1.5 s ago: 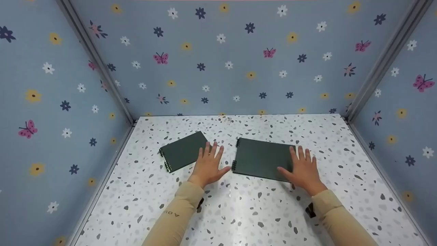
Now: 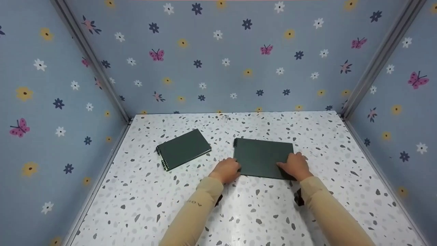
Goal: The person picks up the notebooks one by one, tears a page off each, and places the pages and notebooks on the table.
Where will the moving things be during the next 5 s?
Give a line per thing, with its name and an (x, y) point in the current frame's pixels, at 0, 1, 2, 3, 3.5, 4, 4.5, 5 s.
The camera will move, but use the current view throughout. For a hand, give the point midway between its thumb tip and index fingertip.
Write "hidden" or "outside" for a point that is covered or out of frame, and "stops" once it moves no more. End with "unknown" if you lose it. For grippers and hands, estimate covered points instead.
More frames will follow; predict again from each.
large dark green spiral notebook: (264, 159) (267, 166) (268, 158) (262, 161) (250, 162) (238, 164) (239, 167) (246, 175)
left hand: (234, 168) (236, 178) (252, 163) (242, 149) (215, 135) (188, 137) (179, 154) (184, 169)
right hand: (279, 159) (287, 162) (280, 140) (273, 139) (265, 155) (264, 158) (267, 160) (276, 167)

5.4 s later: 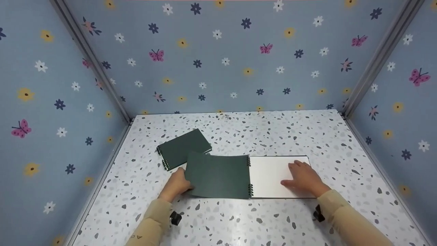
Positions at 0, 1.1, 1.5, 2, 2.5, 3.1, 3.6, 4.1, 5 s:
left hand: (184, 176) (236, 165) stops
right hand: (280, 169) (285, 163) (285, 163) (285, 164) (283, 166) (283, 157) (297, 158) (301, 161) (300, 171)

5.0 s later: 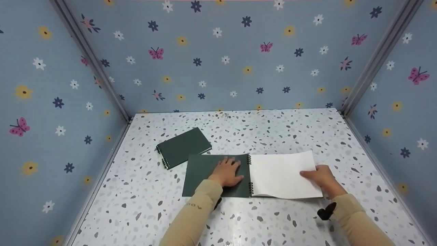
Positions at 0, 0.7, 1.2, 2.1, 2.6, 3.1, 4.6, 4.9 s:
white notebook page: (285, 176) (285, 177) (285, 178) (288, 181) (301, 182) (302, 180) (331, 148) (331, 151)
right hand: (300, 170) (299, 174) (300, 174) (304, 179) (320, 179) (322, 176) (344, 158) (338, 165)

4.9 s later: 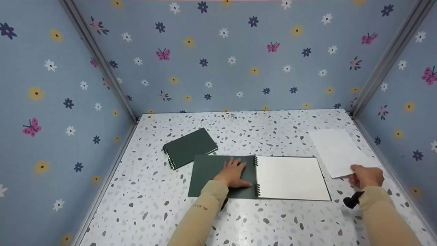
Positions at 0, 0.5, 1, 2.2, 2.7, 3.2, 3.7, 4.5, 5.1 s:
large dark green spiral notebook: (257, 178) (257, 177) (257, 177) (256, 177) (256, 177) (257, 177) (258, 177) (272, 175) (285, 174)
left hand: (244, 170) (244, 170) (244, 170) (203, 163) (200, 160) (196, 153) (203, 153) (224, 152) (261, 170)
right hand: (347, 167) (347, 171) (323, 159) (292, 172) (290, 176) (290, 176) (290, 176) (290, 176) (295, 155)

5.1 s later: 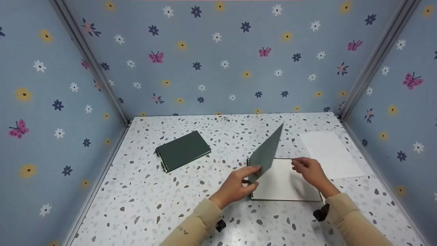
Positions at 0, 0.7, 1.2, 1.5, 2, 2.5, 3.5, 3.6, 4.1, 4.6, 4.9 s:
large dark green spiral notebook: (277, 175) (286, 175) (283, 178) (282, 178) (280, 176) (275, 160) (275, 154) stops
left hand: (254, 172) (262, 187) (251, 195) (251, 195) (249, 191) (244, 172) (207, 158) (199, 157) (171, 160) (168, 164) (169, 166)
right hand: (287, 157) (301, 154) (303, 164) (300, 169) (285, 184) (278, 169) (271, 162) (269, 163) (260, 166) (255, 169) (248, 169)

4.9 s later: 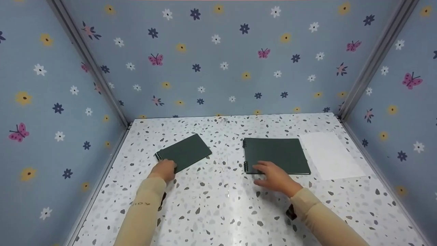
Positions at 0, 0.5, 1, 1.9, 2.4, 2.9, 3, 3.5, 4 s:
small dark green spiral notebook: (184, 153) (191, 158) (204, 168) (217, 184) stops
left hand: (170, 168) (175, 174) (183, 182) (201, 189) (211, 183) (211, 184) stops
right hand: (248, 171) (232, 170) (222, 174) (220, 182) (225, 175) (228, 169) (228, 170) (227, 164) (227, 161)

